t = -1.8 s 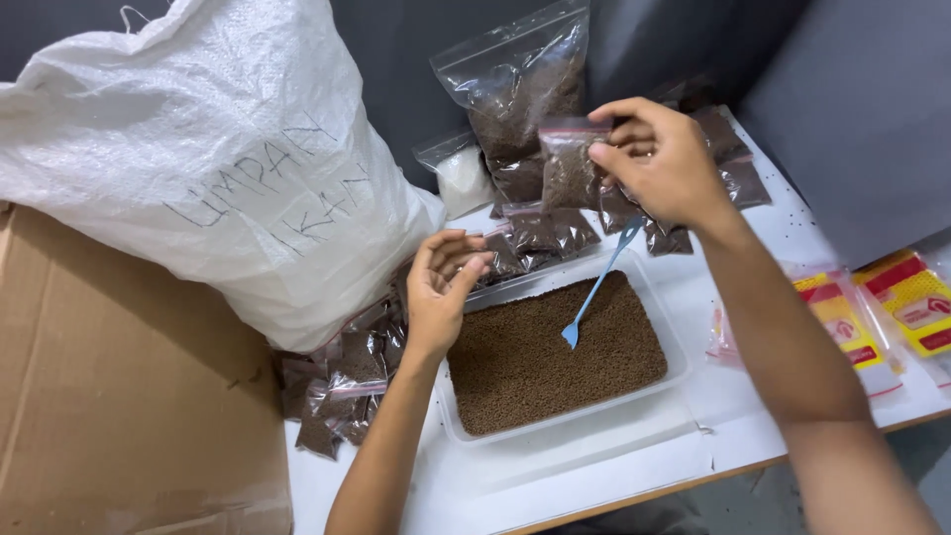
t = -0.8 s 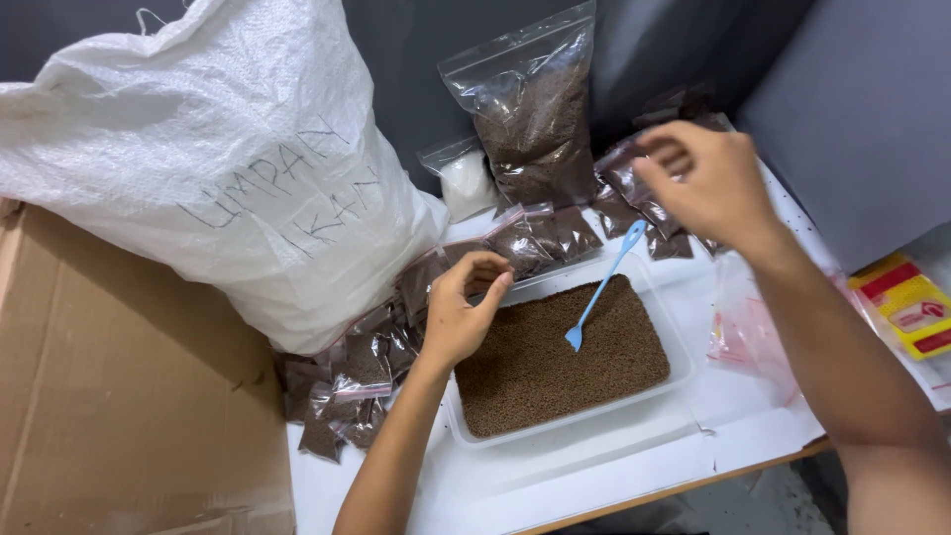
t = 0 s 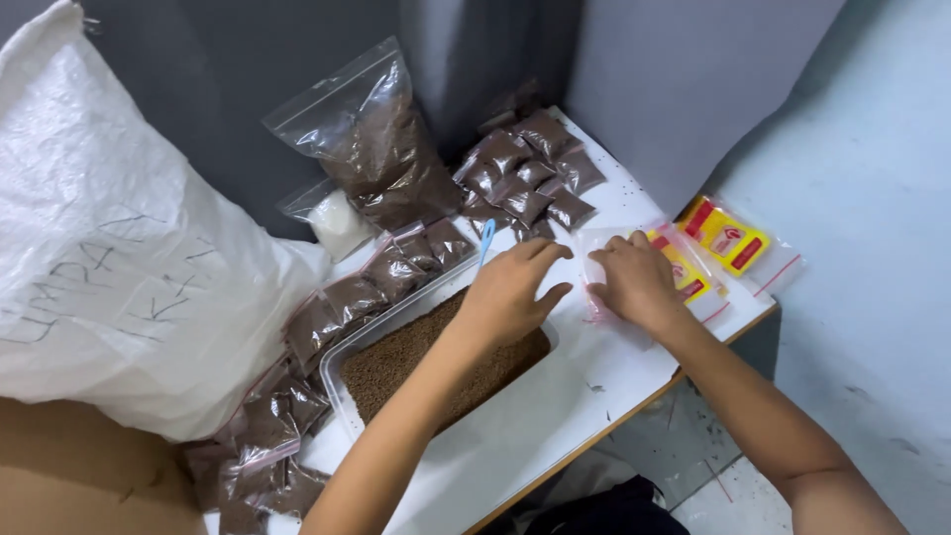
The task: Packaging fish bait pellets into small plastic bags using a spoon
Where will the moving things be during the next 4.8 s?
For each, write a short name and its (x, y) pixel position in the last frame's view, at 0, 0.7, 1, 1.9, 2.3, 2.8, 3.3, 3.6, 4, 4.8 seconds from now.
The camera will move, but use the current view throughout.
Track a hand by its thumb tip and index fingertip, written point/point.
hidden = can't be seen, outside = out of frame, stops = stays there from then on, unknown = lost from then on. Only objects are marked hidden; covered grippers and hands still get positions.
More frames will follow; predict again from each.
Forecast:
small clear zip bag: hidden (620, 237) (617, 234) (613, 232) (611, 238) (611, 198) (441, 242) (374, 241) (386, 249) (379, 266)
left hand: (564, 289)/(569, 257) (583, 283)/(591, 252) (559, 275)/(559, 234) (548, 291)/(548, 248) (550, 297)/(551, 251) (550, 304)/(550, 248) (426, 256)/(433, 248) (391, 277)/(380, 271) (399, 266)/(403, 263) (388, 271)/(383, 255)
right hand: (596, 288)/(593, 262) (621, 223)/(619, 216) (630, 206)/(629, 204) (641, 215)/(627, 200) (625, 240)/(620, 200) (640, 191)/(638, 185) (465, 232)/(462, 219) (387, 257)/(395, 241) (393, 250)/(385, 248) (396, 270)/(370, 255)

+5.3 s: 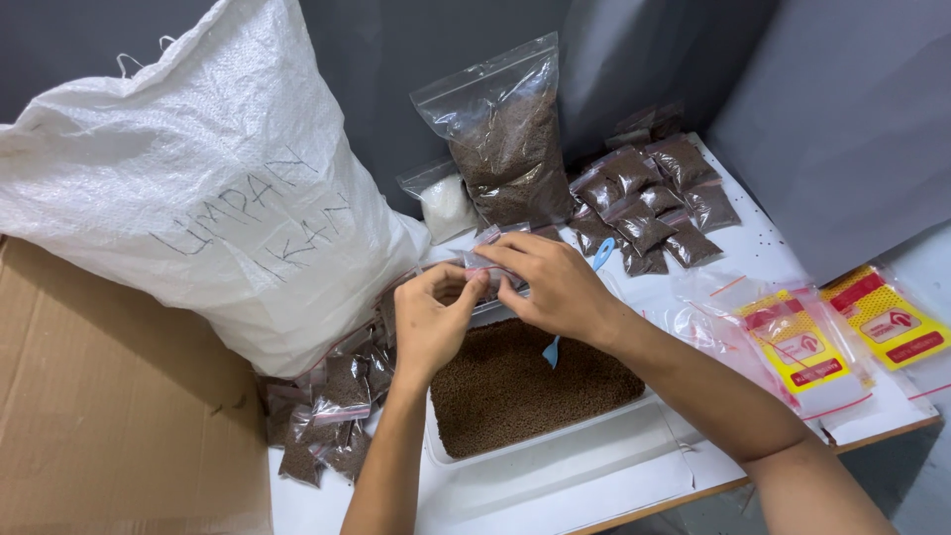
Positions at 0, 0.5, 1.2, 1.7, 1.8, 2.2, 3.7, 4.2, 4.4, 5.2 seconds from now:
light blue plastic spoon: (556, 342) (556, 342) (556, 342) (556, 342) (556, 342) (556, 342) (579, 313) (531, 304) stops
left hand: (485, 276)/(483, 279) (491, 284)/(486, 292) (484, 279)/(477, 277) (486, 297)/(478, 299) (485, 296)/(479, 297) (505, 299)/(499, 301) (523, 301)/(487, 233) (504, 287)/(491, 243) (511, 292)/(483, 236) (518, 308)/(487, 234)
right hand: (501, 276)/(474, 248) (505, 255)/(499, 252) (486, 282)/(476, 273) (497, 262)/(487, 260) (494, 274)/(484, 266) (505, 246)/(497, 240) (589, 269)/(593, 252) (515, 263)/(509, 261) (507, 245)/(509, 252) (497, 264)/(514, 271)

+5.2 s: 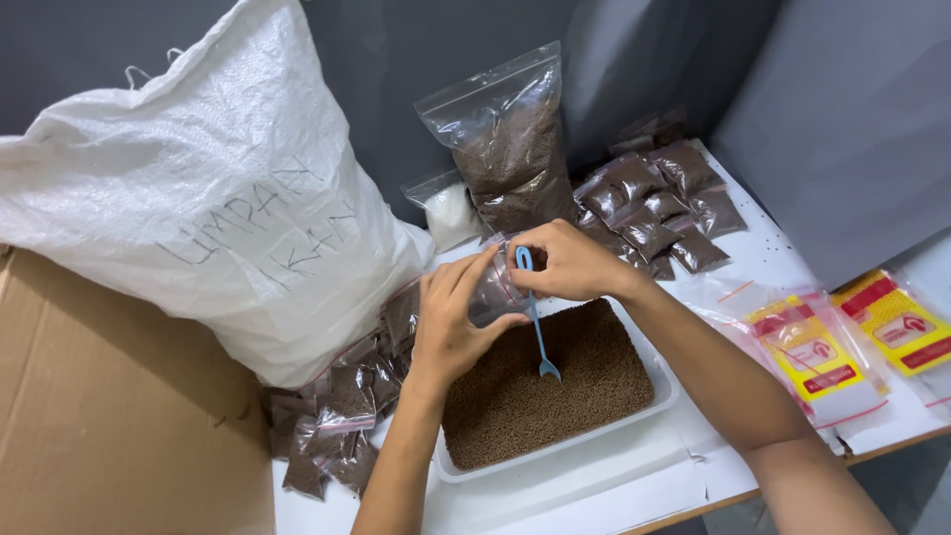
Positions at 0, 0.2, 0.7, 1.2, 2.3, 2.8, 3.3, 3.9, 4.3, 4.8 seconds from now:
small clear zip bag: (495, 288) (492, 285) (483, 284) (480, 280) (469, 277) (468, 281) (485, 293) (482, 296) (469, 284) (482, 293)
light blue plastic spoon: (535, 315) (532, 314) (527, 320) (521, 314) (529, 263) (535, 306) (568, 259) (534, 229) (571, 219) (547, 312)
left hand: (525, 319)/(493, 245) (515, 305)/(497, 248) (497, 303)/(488, 248) (495, 297)/(479, 246) (509, 298)/(474, 244) (496, 295)/(473, 243) (515, 317)/(504, 259) (517, 314)/(497, 244) (487, 289)/(481, 234) (520, 316)/(501, 248)
right hand: (504, 274)/(521, 282) (502, 273)/(513, 281) (490, 276)/(499, 279) (491, 270)/(490, 271) (523, 212)/(517, 218) (519, 270)/(517, 283) (565, 193)/(557, 193) (554, 189)/(549, 182) (594, 149)/(592, 148) (536, 274)/(525, 283)

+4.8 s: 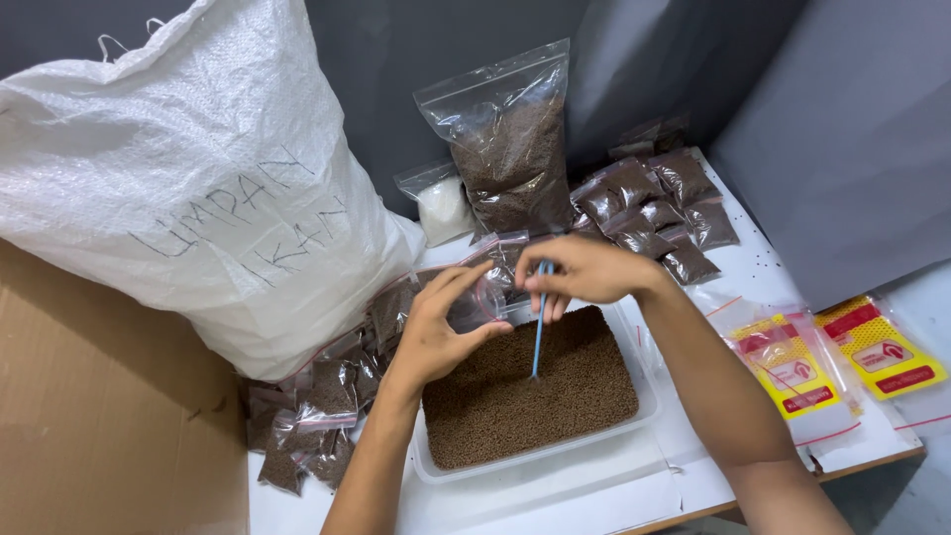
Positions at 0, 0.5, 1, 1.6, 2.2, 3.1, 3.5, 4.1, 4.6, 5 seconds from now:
light blue plastic spoon: (539, 325) (575, 254) (553, 231) (541, 326) (571, 246) (538, 306) (557, 297) (549, 240) (566, 330) (572, 272)
left hand: (511, 327)/(497, 256) (509, 344)/(496, 257) (511, 330)/(494, 253) (510, 329)/(498, 256) (502, 336)/(500, 268) (505, 330)/(490, 253) (509, 333)/(497, 263) (510, 339)/(500, 266) (511, 336)/(504, 272) (508, 341)/(503, 275)
right hand: (530, 284)/(518, 291) (589, 187)/(579, 184) (582, 183)/(577, 172) (532, 294)/(523, 301) (590, 184)/(583, 180) (535, 266)/(521, 269) (552, 234)/(537, 233) (568, 207)/(560, 183) (549, 300)/(541, 306) (578, 209)/(565, 202)

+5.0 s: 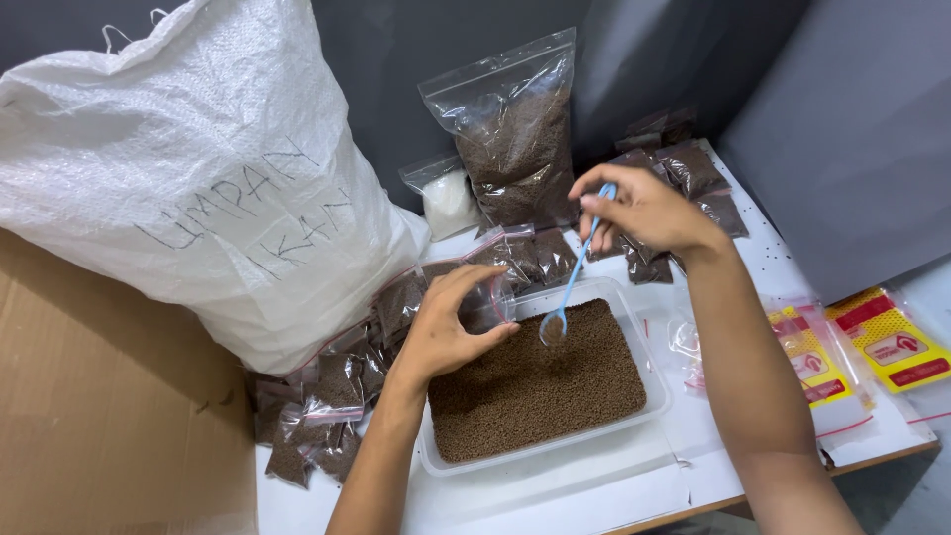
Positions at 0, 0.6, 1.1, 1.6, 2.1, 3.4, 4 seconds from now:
small clear zip bag: (484, 305) (481, 305) (485, 292) (483, 286) (471, 281) (481, 287) (480, 289)
light blue plastic spoon: (578, 265) (566, 228) (563, 279) (560, 273) (545, 298) (557, 269) (577, 250)
left hand: (514, 334)/(509, 268) (517, 330)/(508, 264) (515, 318)/(507, 256) (515, 302)/(506, 250) (500, 299)/(495, 242) (511, 311)/(508, 248) (512, 315)/(508, 250)
right hand: (584, 201)/(571, 194) (591, 177)/(583, 157) (548, 241)/(536, 218) (543, 231)/(547, 241) (534, 255)/(522, 259) (556, 217)/(549, 229) (582, 188)/(568, 180)

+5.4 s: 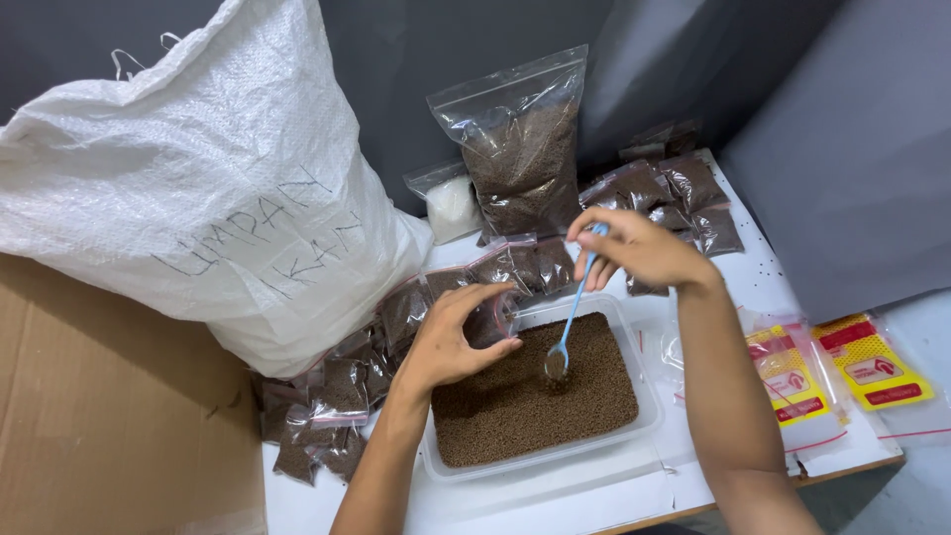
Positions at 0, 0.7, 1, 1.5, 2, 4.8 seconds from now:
light blue plastic spoon: (576, 300) (587, 253) (572, 312) (587, 297) (568, 258) (603, 323)
left hand: (520, 349)/(518, 283) (519, 349)/(517, 281) (521, 349)/(518, 283) (518, 349)/(517, 283) (518, 349)/(516, 283) (511, 328)/(513, 280)
right hand: (580, 237)/(566, 241) (628, 191)/(613, 186) (563, 274)/(554, 282) (589, 234)/(577, 236) (600, 212)/(587, 202) unknown

